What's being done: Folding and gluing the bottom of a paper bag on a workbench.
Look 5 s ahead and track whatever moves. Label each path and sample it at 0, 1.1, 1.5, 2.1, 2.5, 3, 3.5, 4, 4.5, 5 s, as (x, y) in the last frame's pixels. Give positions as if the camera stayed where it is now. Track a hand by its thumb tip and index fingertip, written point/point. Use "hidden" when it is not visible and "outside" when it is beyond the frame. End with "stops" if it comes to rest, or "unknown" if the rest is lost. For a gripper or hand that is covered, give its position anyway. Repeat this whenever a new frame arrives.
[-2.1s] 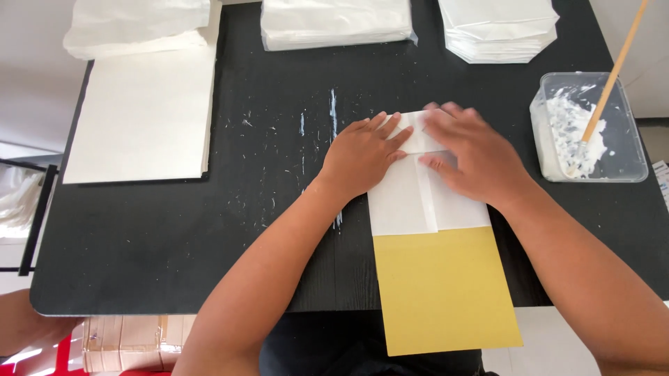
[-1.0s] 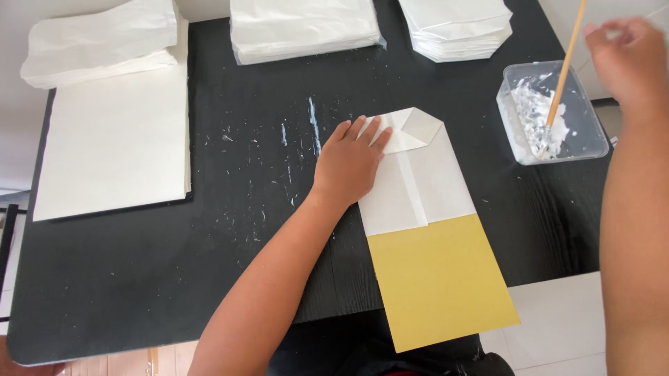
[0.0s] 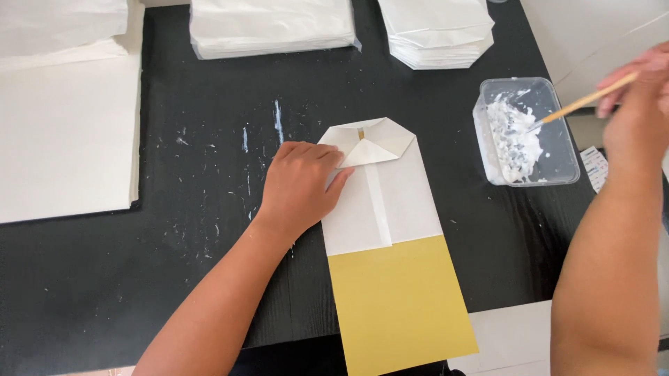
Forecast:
white paper bag with yellow card insert: (387, 241) (393, 246) (393, 248) (394, 249) (396, 248) (394, 248) (395, 260) stops
wooden-handled glue brush: (612, 89) (619, 76) (621, 77) (618, 76) (639, 52) (661, 64) (625, 73) (617, 63) (622, 82) (623, 78)
left hand: (348, 169)/(333, 168) (344, 180)/(343, 164) (345, 183)/(343, 166) (345, 183)/(343, 166) (346, 180)/(347, 165) (345, 180)/(346, 166) (353, 193)/(350, 169) stops
right hand: (663, 58)/(625, 68) (667, 47)/(636, 55) outside/(636, 58) outside/(641, 53) (639, 34)/(616, 50) outside outside/(651, 41) (622, 38)/(616, 34) (605, 66)/(607, 51) outside/(652, 54)

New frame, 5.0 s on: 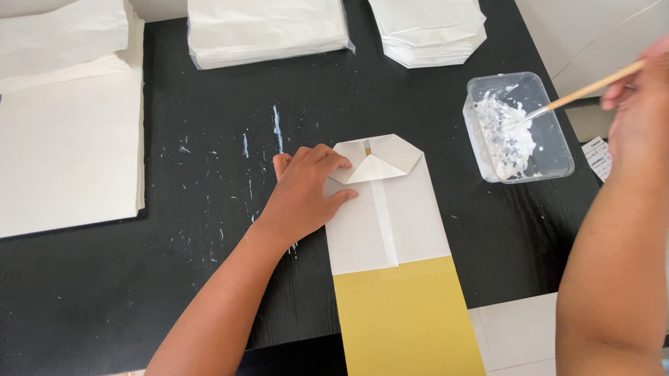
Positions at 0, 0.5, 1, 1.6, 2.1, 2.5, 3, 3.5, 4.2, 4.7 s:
wooden-handled glue brush: (609, 80) (589, 77) (542, 93) (471, 134) (459, 144) (458, 145) (463, 145) (466, 147) (476, 153) (482, 150)
left hand: (353, 195)/(348, 173) (353, 192)/(354, 181) (378, 212)/(382, 188) (409, 259)/(397, 208) (412, 262)/(398, 208) (413, 263)/(398, 209) (413, 263)/(397, 211) (413, 263)/(398, 214) (355, 173)/(372, 181) (359, 205)/(370, 188)
right hand: (655, 55)/(639, 56) (637, 47)/(626, 46) (577, 70)/(574, 60) (462, 135)/(461, 124) (438, 147)/(440, 140) (436, 151)/(439, 140) (442, 148)/(444, 141) (454, 145)/(458, 133) (469, 148)/(475, 138) (475, 146)/(481, 134)

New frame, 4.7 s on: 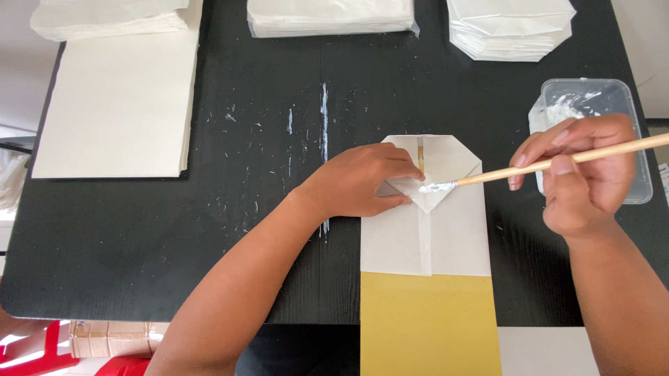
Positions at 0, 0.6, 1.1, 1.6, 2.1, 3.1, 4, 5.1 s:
wooden-handled glue brush: (565, 161) (562, 159) (557, 169) (548, 196) (548, 204) (554, 198) (557, 145) (552, 128)
left hand: (405, 199)/(420, 183) (378, 185)/(417, 183) (379, 172)/(416, 194) (372, 169)/(416, 191) (377, 168)/(416, 194) (376, 167)/(418, 196) (381, 166)/(418, 196) (382, 177)/(417, 198)
right hand: (558, 156)/(566, 143) (560, 152)/(568, 138) (541, 168)/(548, 155) (506, 196)/(507, 182) (511, 200)/(512, 189) (518, 200)/(514, 183) (545, 131)/(554, 126) (523, 127)/(535, 121)

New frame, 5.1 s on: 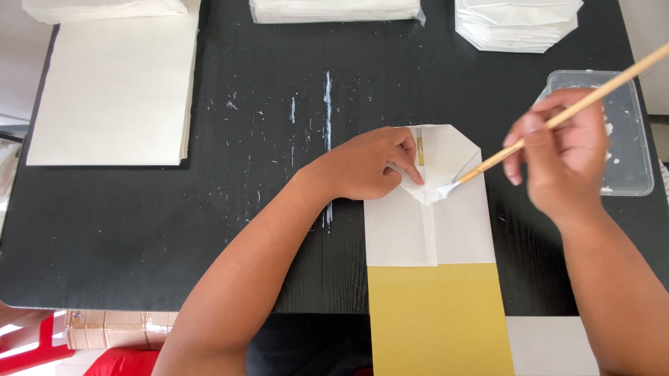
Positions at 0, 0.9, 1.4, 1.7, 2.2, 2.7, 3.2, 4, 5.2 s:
wooden-handled glue brush: (559, 118) (556, 151) (556, 155) (548, 156) (563, 158) (559, 134) (558, 128) (562, 130) (639, 73)
left hand: (385, 167)/(420, 188) (385, 154)/(412, 171) (384, 155)/(413, 171) (384, 154)/(414, 170) (384, 155)/(414, 171) (394, 158)/(433, 173) (397, 158)/(432, 175) (395, 158)/(431, 176) (396, 192)/(425, 167)
right hand: (529, 117)/(542, 111) (541, 140)/(556, 133) (532, 149)/(544, 141) (517, 155)/(527, 146) (549, 147)/(565, 140) (558, 112)/(570, 108) (550, 110)/(567, 102) (553, 109)/(567, 104) (636, 74)/outside

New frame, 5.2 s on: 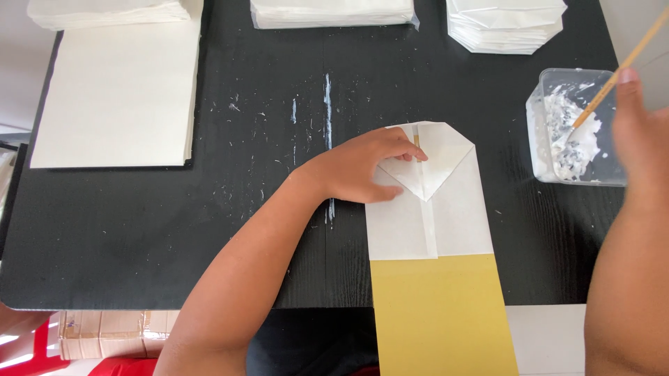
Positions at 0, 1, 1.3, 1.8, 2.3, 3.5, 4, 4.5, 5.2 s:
left hand: (396, 189)/(424, 164) (395, 176)/(414, 156) (393, 175)/(411, 150) (393, 175)/(400, 170) (395, 172)/(394, 170) (394, 166)/(410, 161) (388, 188)/(393, 174) (388, 190)/(390, 175) (392, 167)/(391, 173)
right hand: (619, 74)/(656, 56) (445, 176)/(437, 146) (445, 175)/(440, 139) (443, 166)/(423, 160) (442, 176)/(421, 155) (452, 178)/(441, 172) (436, 188)/(419, 163) (424, 187)/(416, 139) (457, 164)/(434, 131)

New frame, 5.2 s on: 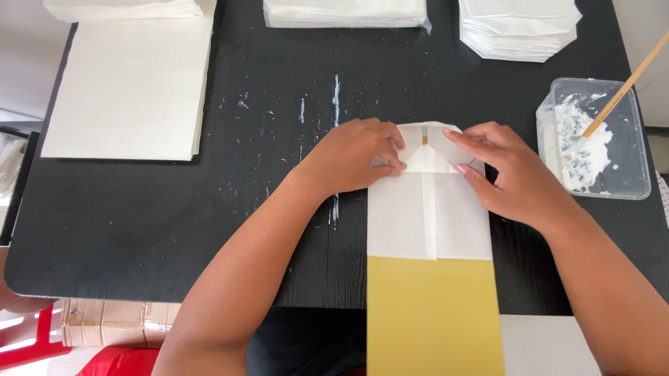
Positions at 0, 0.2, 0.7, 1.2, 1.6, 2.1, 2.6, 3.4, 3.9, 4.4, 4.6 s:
white paper bag with yellow card insert: (430, 251) (424, 238) (426, 238) (426, 239) (425, 227) (419, 212) (418, 214) (420, 213) (422, 216) stops
wooden-handled glue brush: (628, 84) (628, 84) (628, 84) (628, 84) (628, 84) (628, 84) (628, 84) (628, 84) (628, 84) (628, 84) (650, 69)
left hand: (399, 168)/(398, 174) (391, 159)/(397, 160) (388, 173)/(394, 160) (414, 165)/(406, 150) (400, 150)/(400, 144) (392, 140)/(398, 127) (390, 143)/(386, 131) (384, 153)/(387, 141) (390, 152)/(390, 146) (387, 142)/(392, 112) (388, 144)/(392, 112)
right hand: (465, 167)/(443, 133) (444, 175)/(424, 146) (436, 170)/(418, 137) (446, 165)/(434, 130) (447, 162)/(435, 138) (433, 153)/(427, 123) (424, 147)/(415, 121) (443, 140)/(433, 120) (438, 138)/(431, 119) outside (642, 73)/(633, 59)

